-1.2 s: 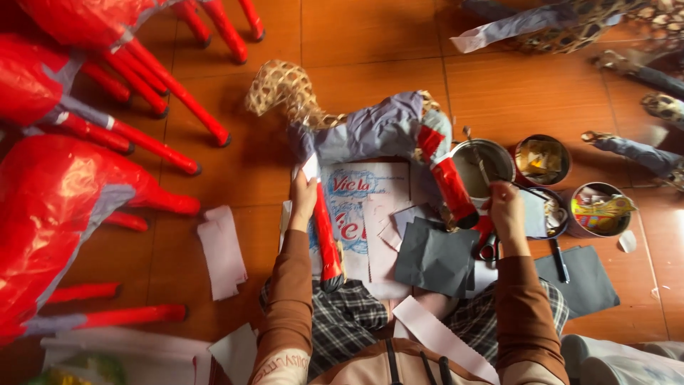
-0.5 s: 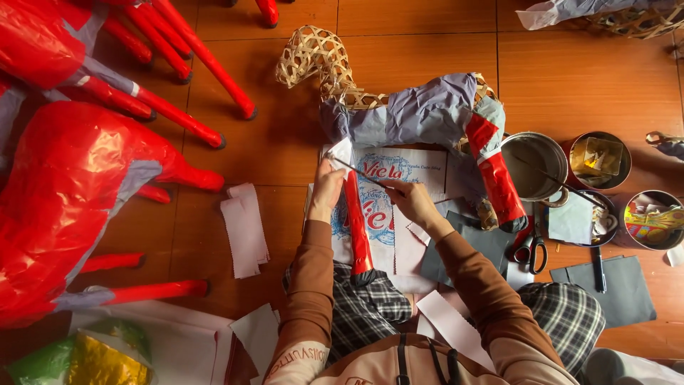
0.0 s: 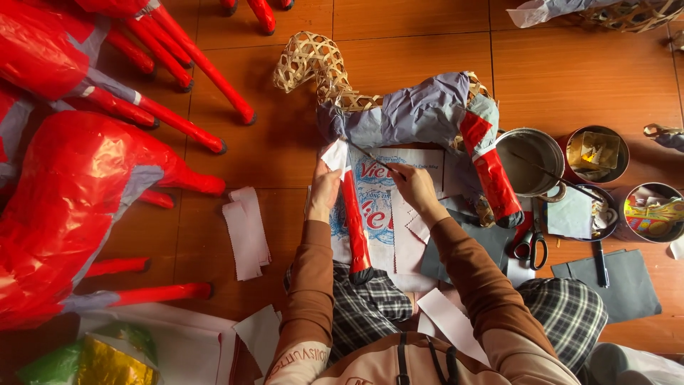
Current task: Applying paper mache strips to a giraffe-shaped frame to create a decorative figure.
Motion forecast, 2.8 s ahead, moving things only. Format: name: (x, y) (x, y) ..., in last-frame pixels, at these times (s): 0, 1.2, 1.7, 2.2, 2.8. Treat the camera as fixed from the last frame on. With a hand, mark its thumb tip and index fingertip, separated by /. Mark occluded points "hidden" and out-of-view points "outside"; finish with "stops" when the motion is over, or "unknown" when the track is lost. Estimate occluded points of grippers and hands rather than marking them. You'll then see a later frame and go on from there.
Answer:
thin glue brush: (372, 158) (531, 181) stops
small white paper strip: (336, 156) (359, 154) (352, 153) (352, 155) (351, 159)
left hand: (346, 170)/(331, 142) (322, 151)/(342, 140) (359, 167)/(341, 156) (362, 168)/(341, 152) (342, 256)/(353, 245)
right hand: (394, 172)/(388, 163) (359, 171)/(361, 177) (374, 166)/(379, 163) (342, 152)/(349, 159) (351, 192)/(360, 187)

